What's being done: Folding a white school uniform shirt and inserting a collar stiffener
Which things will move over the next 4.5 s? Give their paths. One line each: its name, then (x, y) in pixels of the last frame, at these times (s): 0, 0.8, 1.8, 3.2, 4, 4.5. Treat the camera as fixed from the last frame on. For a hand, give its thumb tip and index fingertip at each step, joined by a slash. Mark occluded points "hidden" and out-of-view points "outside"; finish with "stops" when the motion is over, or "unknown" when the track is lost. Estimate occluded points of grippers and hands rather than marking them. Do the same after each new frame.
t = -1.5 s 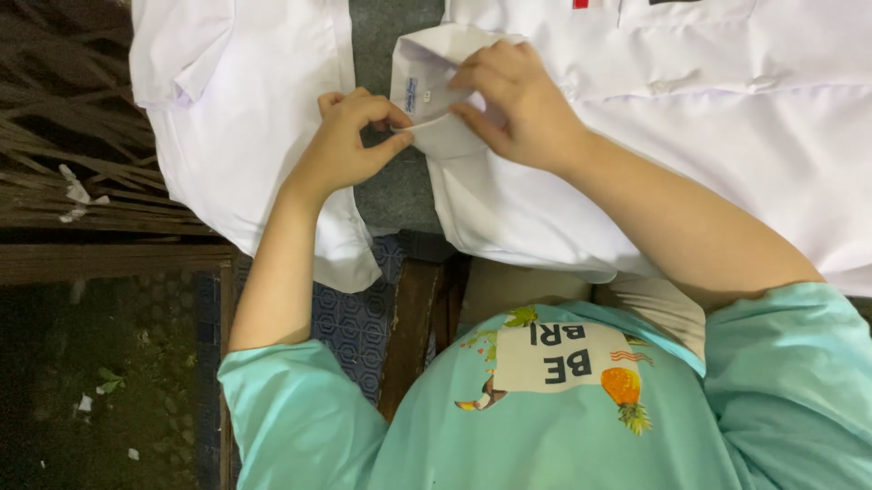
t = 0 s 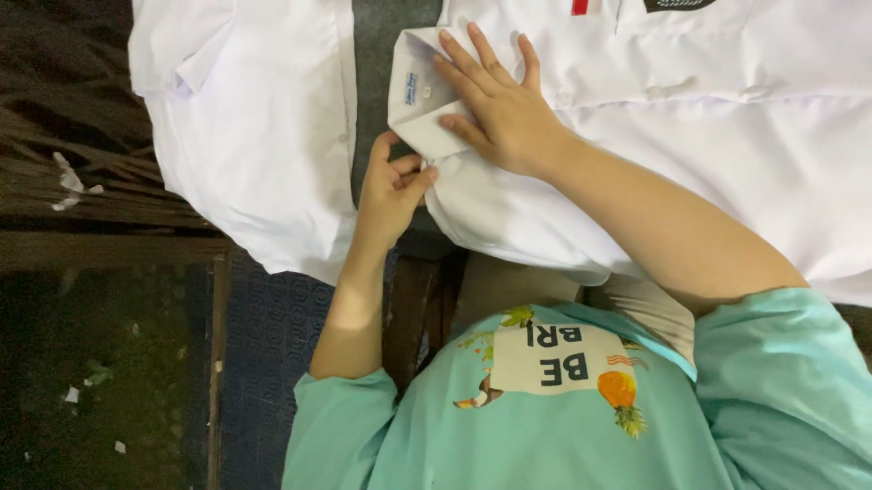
left hand: (435, 169)/(409, 134) (410, 134)/(387, 98) (409, 47)/(379, 21) (424, 31)/(425, 8) (405, 40)/(410, 45) (404, 42)/(408, 62)
right hand: (445, 116)/(437, 58) (461, 100)/(454, 42) (488, 102)/(453, 69) (483, 83)/(475, 52) (482, 92)/(478, 53) (463, 109)/(451, 61)

